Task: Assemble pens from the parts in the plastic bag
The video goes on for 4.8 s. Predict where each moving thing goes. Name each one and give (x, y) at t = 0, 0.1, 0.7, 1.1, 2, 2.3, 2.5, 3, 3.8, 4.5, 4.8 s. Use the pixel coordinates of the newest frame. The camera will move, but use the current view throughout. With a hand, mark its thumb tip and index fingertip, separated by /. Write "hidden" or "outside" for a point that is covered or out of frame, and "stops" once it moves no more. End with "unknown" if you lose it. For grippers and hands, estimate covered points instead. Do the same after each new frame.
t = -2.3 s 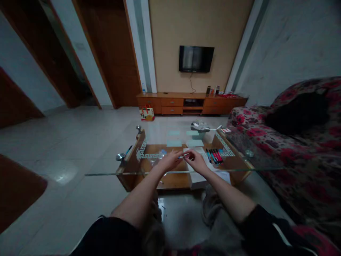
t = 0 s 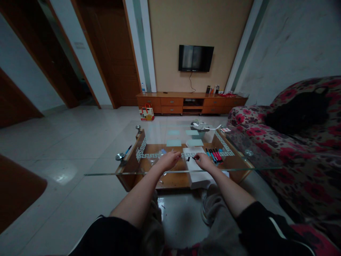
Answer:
black pen grip section: (194, 158) (194, 158) (195, 152) (193, 151) (187, 154) (186, 156) (184, 155) (184, 156) (184, 154) hidden hidden
right hand: (197, 161)/(194, 159) (197, 160)/(194, 159) (198, 156)/(194, 153) (195, 154)/(191, 152) (189, 157)/(185, 155) (188, 158)/(183, 156) (187, 158)/(183, 155) (186, 158)/(182, 156) (186, 158)/(187, 154) (189, 154)/(188, 156) (189, 154)/(188, 155)

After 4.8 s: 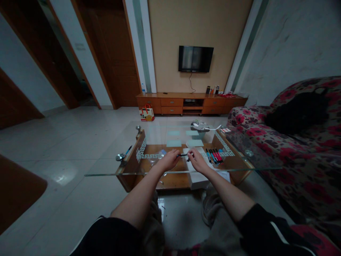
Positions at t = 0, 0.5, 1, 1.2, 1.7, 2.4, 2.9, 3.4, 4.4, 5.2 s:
right hand: (189, 154)/(188, 155) (188, 155)/(188, 156) (188, 156)/(188, 158) (188, 155)/(188, 158) (186, 157)/(187, 157) (186, 157)/(187, 158) (186, 157)/(188, 160) stops

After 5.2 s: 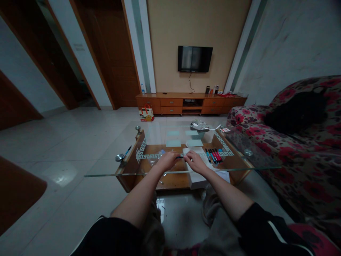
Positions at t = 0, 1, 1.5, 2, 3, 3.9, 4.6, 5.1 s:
blue and black pen: (180, 157) (172, 152) (176, 152) (177, 153) (178, 153) (178, 156) stops
thin pen refill: hidden (190, 157) (187, 147) (188, 147) (185, 151) hidden hidden hidden
left hand: (179, 159)/(179, 159) (172, 155)/(171, 154) (176, 155)/(176, 153) (177, 156)/(177, 155) (176, 156)/(179, 154) (178, 158)/(181, 152) (179, 157)/(182, 155) (180, 159)/(180, 157)
right hand: (185, 157)/(186, 162) (190, 159)/(189, 158) (187, 149)/(188, 148) (188, 147)/(189, 147) (184, 153)/(185, 150) (191, 149)/(189, 149) stops

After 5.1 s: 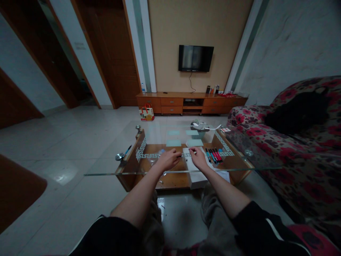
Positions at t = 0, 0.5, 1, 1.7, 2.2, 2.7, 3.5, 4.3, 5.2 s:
right hand: (192, 151)/(190, 150) (190, 159)/(186, 159) (189, 162)/(185, 162) (186, 155)/(185, 154) (184, 157)/(182, 156) (183, 157)/(182, 158) (185, 155)/(185, 157) (187, 151)/(188, 159) (193, 146)/(191, 152)

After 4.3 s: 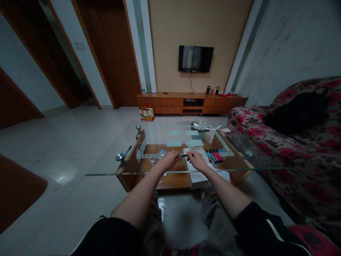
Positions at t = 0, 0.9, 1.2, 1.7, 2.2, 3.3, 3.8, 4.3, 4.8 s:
blue and black pen: (182, 156) (183, 153) (185, 151) (187, 153) (187, 153) (222, 153) (221, 153) (222, 153) (222, 156)
blue and black pen: (128, 151) (128, 151) (128, 151) (128, 151) (128, 151) (129, 151) (129, 151) (131, 152) (159, 148)
left hand: (180, 157)/(179, 159) (178, 157)/(178, 157) (180, 159)/(181, 156) (181, 165)/(185, 155) (183, 165)/(185, 157) (135, 158)/(132, 155) (134, 158)/(132, 157) (133, 159)/(133, 158) (155, 154)/(158, 149)
right hand: (188, 152)/(188, 160) (194, 147)/(191, 153) (187, 151)/(186, 155) (188, 151)/(189, 155) (188, 151)/(188, 156) (225, 156)/(224, 154) (223, 156)/(221, 155) (224, 153)/(223, 152) (199, 149)/(197, 147)

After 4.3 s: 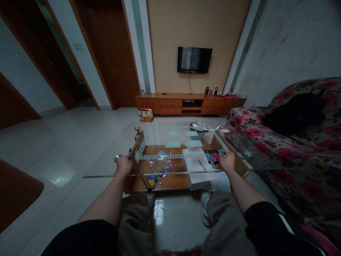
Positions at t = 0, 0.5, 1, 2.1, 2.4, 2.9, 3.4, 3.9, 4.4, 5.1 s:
blue and black pen: (129, 153) (158, 149) (178, 156) stops
left hand: (131, 160)/(132, 159) (154, 155)/(157, 150) (174, 158)/(174, 158) (175, 158)/(172, 158) stops
right hand: (223, 154)/(222, 153) (198, 150)/(196, 148) (185, 152)/(183, 156) (181, 152)/(182, 159) (181, 154)/(181, 161) (180, 154)/(181, 160) (180, 154)/(181, 160) (180, 155)/(181, 161) (181, 155)/(181, 157) (181, 155)/(182, 159)

